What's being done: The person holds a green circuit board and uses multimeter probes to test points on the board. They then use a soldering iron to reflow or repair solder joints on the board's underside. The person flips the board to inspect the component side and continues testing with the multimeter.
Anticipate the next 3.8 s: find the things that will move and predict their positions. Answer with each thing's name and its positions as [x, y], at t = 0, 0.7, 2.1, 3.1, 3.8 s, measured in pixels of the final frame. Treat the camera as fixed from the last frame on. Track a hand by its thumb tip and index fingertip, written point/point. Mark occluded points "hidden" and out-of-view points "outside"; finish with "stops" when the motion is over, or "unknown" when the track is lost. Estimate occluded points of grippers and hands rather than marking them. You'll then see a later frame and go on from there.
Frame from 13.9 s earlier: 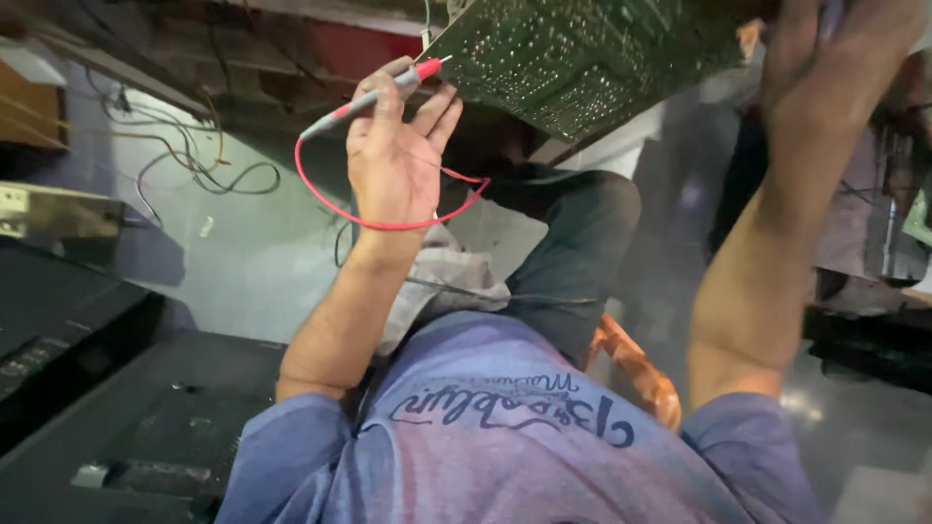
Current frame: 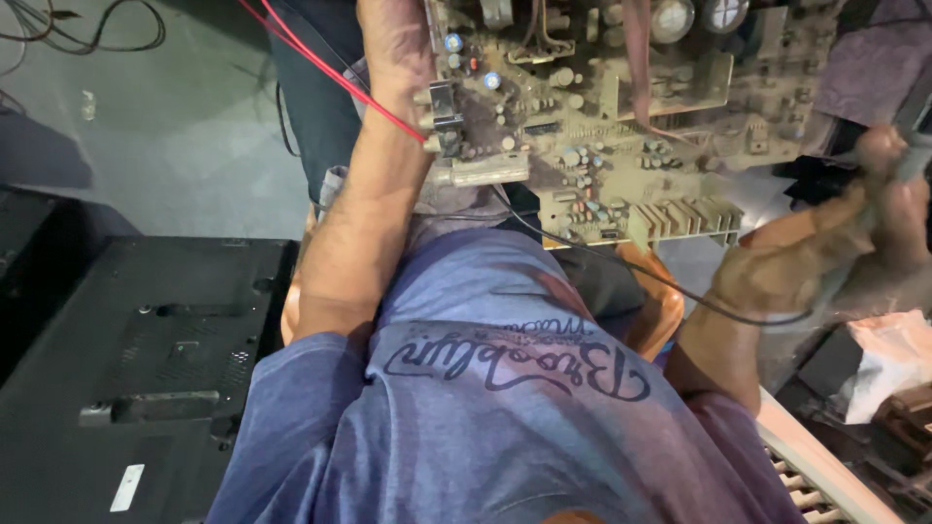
green circuit board: hidden [620, 41] [621, 1] [636, 9] [680, 3]
grey and black multimeter probe with black lead: [891, 196] [796, 166] [736, 155] [686, 212] [893, 156]
right hand: [853, 238]/[891, 196] [779, 198]/[803, 145] [656, 188]/[724, 153] [661, 218]/[672, 233] [757, 213]/[869, 156]

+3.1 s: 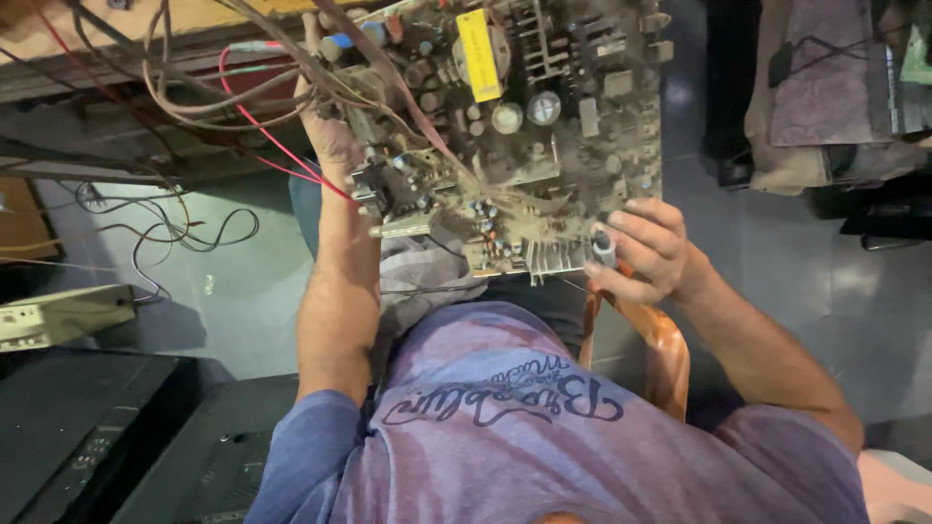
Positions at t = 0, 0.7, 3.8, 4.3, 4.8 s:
green circuit board: [502, 124] [498, 111] outside outside outside
grey and red multimeter probe with red lead: [269, 47] [247, 88] [242, 86] [265, 120] [256, 109]
grey and black multimeter probe with black lead: [603, 247] [713, 156] hidden outside [594, 2]
left hand: [310, 62]/[314, 12] [299, 63]/[323, 43] outside [287, 25]/[293, 25] [282, 8]/[289, 6]
right hand: [590, 259]/[592, 266] [643, 230]/[697, 161] unknown

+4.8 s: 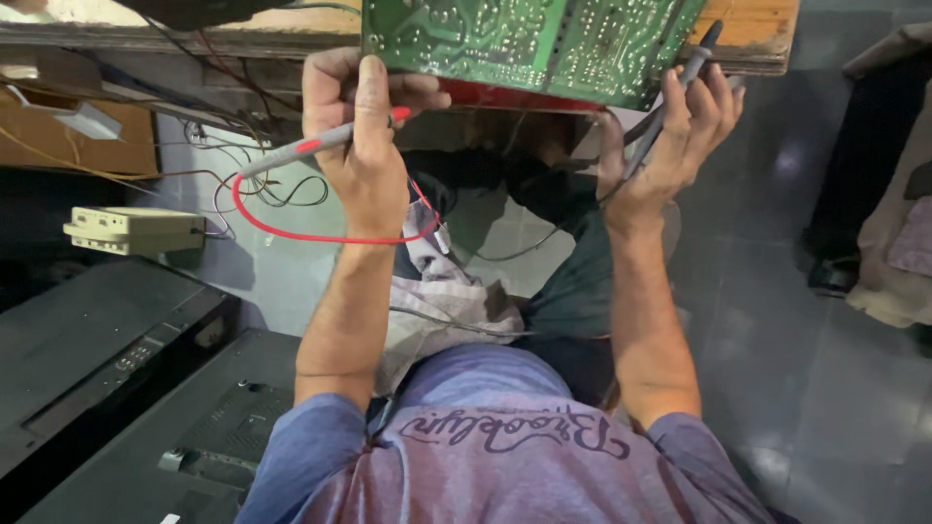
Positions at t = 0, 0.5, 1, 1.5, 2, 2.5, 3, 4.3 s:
green circuit board: [527, 36] [523, 42] [511, 66] [517, 77] [524, 57] [539, 20] [530, 27] [524, 67]
grey and red multimeter probe with red lead: [323, 141] [278, 115] [252, 130] [234, 121] [252, 148] [241, 81] [249, 109] [296, 166]
grey and black multimeter probe with black lead: [671, 99] [645, 117] [593, 148] [542, 181] [558, 178] [542, 166] [592, 175] [563, 180]
left hand: [367, 62]/[375, 59] [328, 35]/[342, 33] [294, 67]/[307, 57] [281, 82]/[291, 97] [292, 75]/[296, 71] [296, 11]/[288, 34] [296, 21]/[286, 18] [339, 81]/[259, 22]
right hand: [603, 112]/[671, 76] [601, 116]/[635, 96] [557, 146]/[584, 127] [514, 176]/[538, 164] [522, 171]/[552, 157] [510, 156]/[537, 152] [575, 167]/[590, 156] [550, 148]/[557, 137]

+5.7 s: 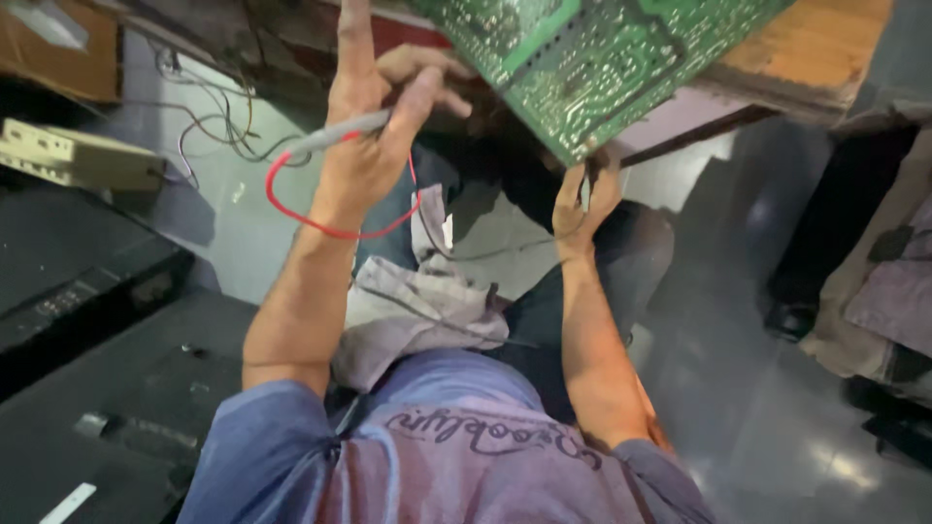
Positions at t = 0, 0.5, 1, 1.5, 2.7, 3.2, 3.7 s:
grey and red multimeter probe with red lead: [354, 128] [361, 125] [371, 125] [378, 125] [389, 126] [381, 131] [369, 146]
left hand: [430, 75]/outside [435, 76]/outside [447, 80]/outside [451, 82]/outside [461, 85]/outside [457, 83]/outside [449, 87]/outside

